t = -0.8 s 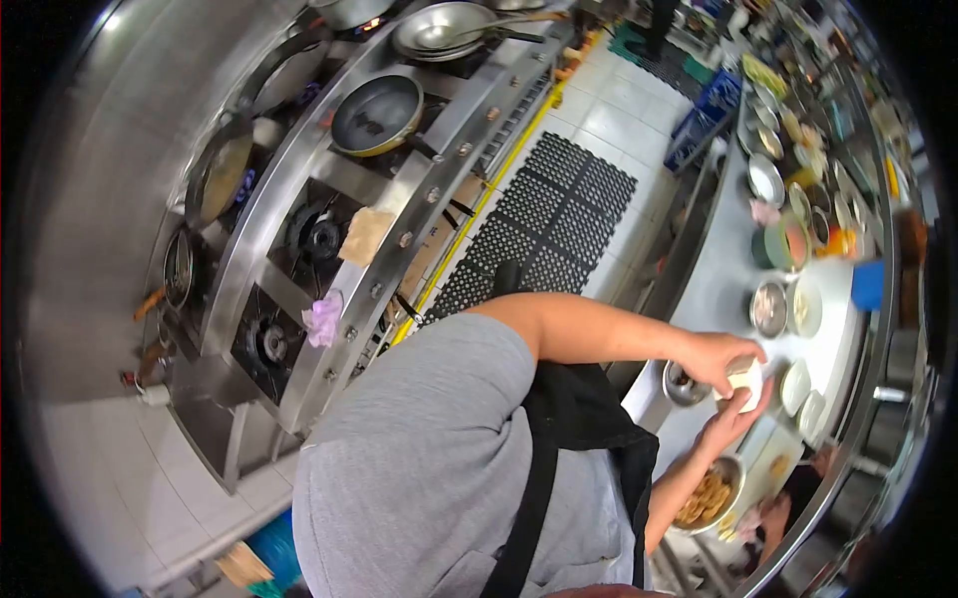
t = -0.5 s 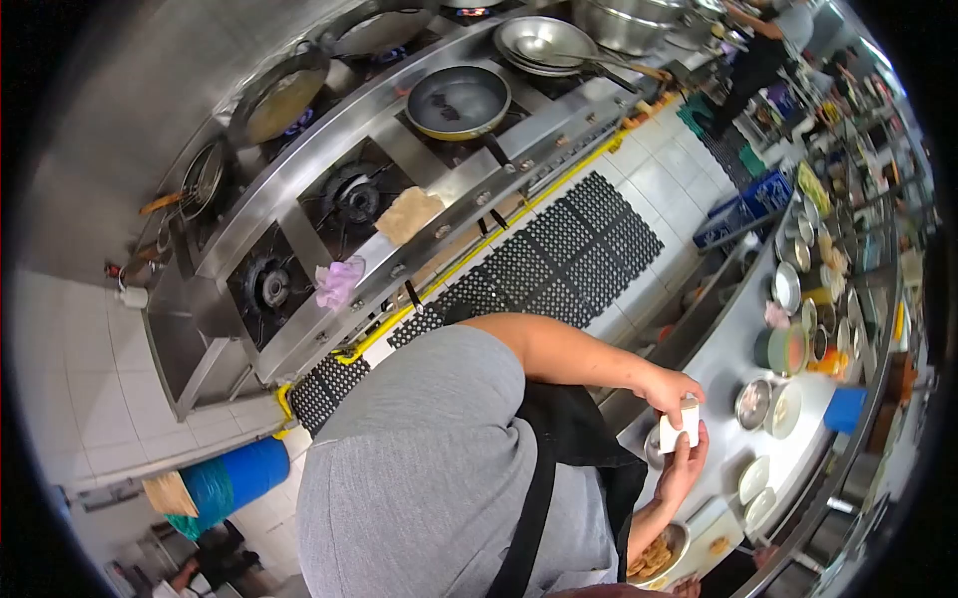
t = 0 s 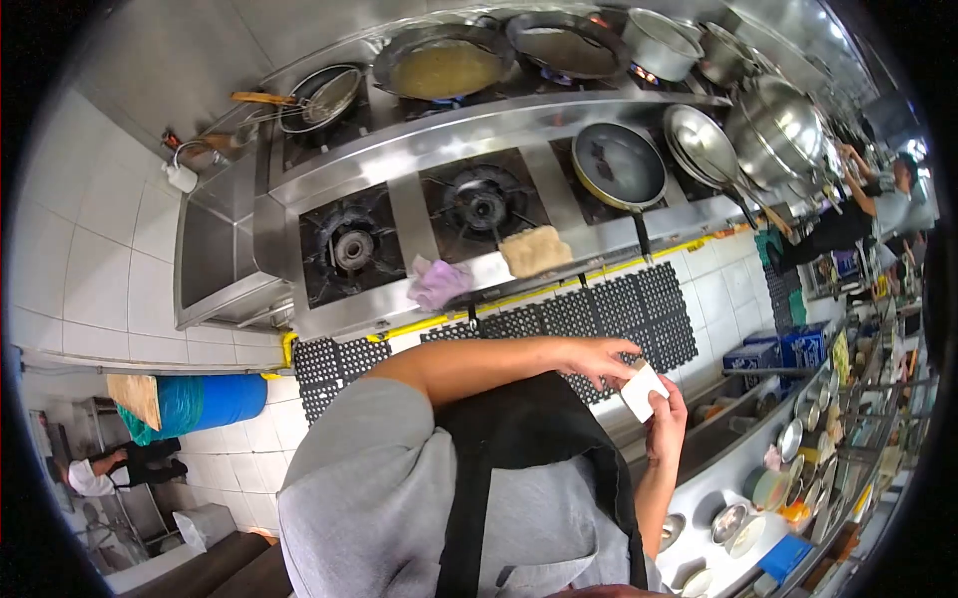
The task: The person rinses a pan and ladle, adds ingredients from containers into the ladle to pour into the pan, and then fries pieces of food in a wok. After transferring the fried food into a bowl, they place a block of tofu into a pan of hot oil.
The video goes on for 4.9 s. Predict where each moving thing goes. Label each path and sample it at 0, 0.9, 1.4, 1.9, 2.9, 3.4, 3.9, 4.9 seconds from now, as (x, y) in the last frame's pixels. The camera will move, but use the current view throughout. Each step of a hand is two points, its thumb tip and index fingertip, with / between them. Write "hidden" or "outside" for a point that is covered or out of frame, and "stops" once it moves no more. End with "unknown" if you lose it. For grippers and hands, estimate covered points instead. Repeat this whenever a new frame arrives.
white tofu block: (644, 392) (554, 97) (484, 231) (484, 300) (555, 278) (563, 297) (529, 256) (457, 86)
fine mesh skimmer with metal handle: (332, 94) (332, 94) (332, 94) (325, 93) (398, 497) (487, 509) (443, 532) (195, 281)
left hand: (629, 377)/(634, 358) (399, 411)/(409, 418) (291, 199)/(292, 202) (248, 121)/(249, 111) (469, 515)/(475, 512) (521, 501)/(525, 501) (484, 513)/(488, 512) (267, 371)/(270, 368)
right hand: (656, 393)/(658, 378) (537, 76)/(539, 59) (455, 198)/(452, 192) (477, 279)/(489, 278) (534, 299)/(521, 291) (547, 342)/(533, 333) (526, 252)/(510, 240) (433, 75)/(445, 62)

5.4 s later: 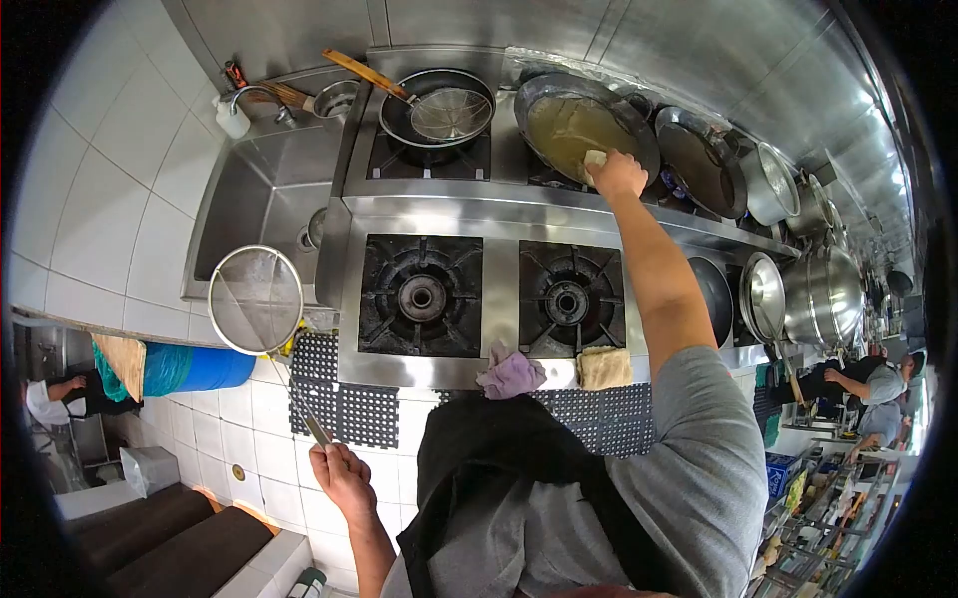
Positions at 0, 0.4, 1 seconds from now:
fine mesh skimmer with metal handle: (256, 299) (312, 247) (705, 172)
left hand: (328, 447)/(334, 448) (365, 423)/(368, 429) (626, 293)/(642, 309)
right hand: (591, 166)/(612, 160) (547, 253)/(553, 255) (644, 304)/(632, 295)

